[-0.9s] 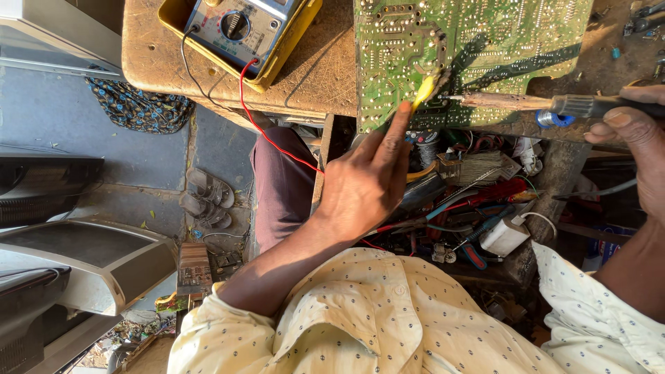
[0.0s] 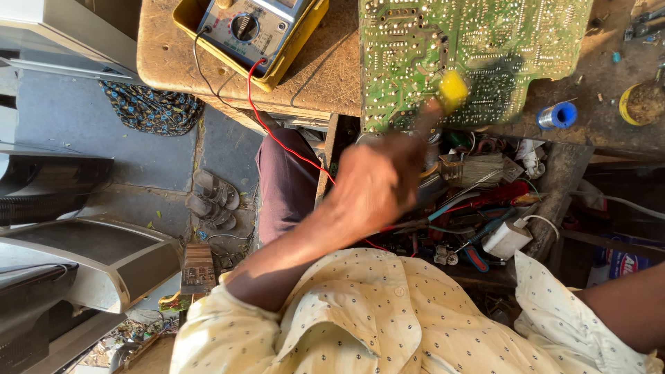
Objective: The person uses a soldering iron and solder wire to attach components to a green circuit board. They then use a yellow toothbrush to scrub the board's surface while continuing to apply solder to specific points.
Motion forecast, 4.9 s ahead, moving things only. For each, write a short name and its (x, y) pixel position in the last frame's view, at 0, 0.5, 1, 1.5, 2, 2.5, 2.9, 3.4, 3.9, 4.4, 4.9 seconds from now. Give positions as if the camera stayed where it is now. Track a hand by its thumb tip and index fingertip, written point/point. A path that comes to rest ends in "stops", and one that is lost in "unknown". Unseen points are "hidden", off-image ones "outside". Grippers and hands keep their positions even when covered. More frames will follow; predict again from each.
yellow toothbrush: (431, 116) (425, 187) (331, 90) (331, 86) stops
soldering iron: (577, 108) (590, 111) (553, 111) (551, 114) (550, 112) (553, 112) (554, 112) (555, 112) (556, 112) (554, 112) (561, 103)
left hand: (420, 163)/(435, 120) (424, 207)/(443, 179) (359, 132)/(328, 83) (358, 126)/(331, 81) (357, 124)/(330, 80) stops
right hand: (662, 177)/(654, 170) (662, 170)/(643, 167) (618, 138)/(617, 127) (614, 138)/(615, 130) (614, 137)/(612, 131) (624, 136)/(620, 128) (624, 136)/(620, 127) (627, 136)/(623, 126) (629, 134)/(624, 127) (628, 134)/(624, 129) (634, 124)/(634, 115)

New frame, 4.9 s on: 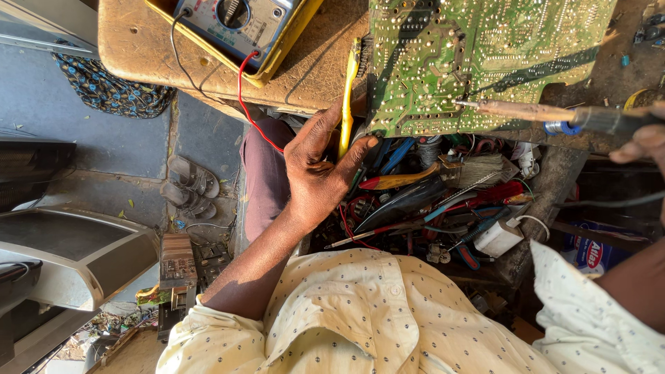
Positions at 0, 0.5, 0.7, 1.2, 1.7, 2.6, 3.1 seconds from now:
yellow toothbrush: (347, 102) (347, 99) (347, 101) (350, 109) (369, 131) (460, 209) (449, 222)
soldering iron: (569, 115) (572, 108) (570, 109) (567, 120) (566, 125) (644, 74) hidden
left hand: (373, 143)/(348, 98) (372, 140)/(348, 94) (371, 143)/(349, 98) (373, 148)/(350, 106) (376, 162)/(359, 119) (434, 227)/(460, 205) (435, 226)/(461, 199)
right hand: (641, 142)/(641, 132) (622, 117)/(622, 106) (626, 125)/(628, 112) (634, 137)/(644, 125) (632, 141)/(636, 131) (652, 192)/(645, 184) unknown

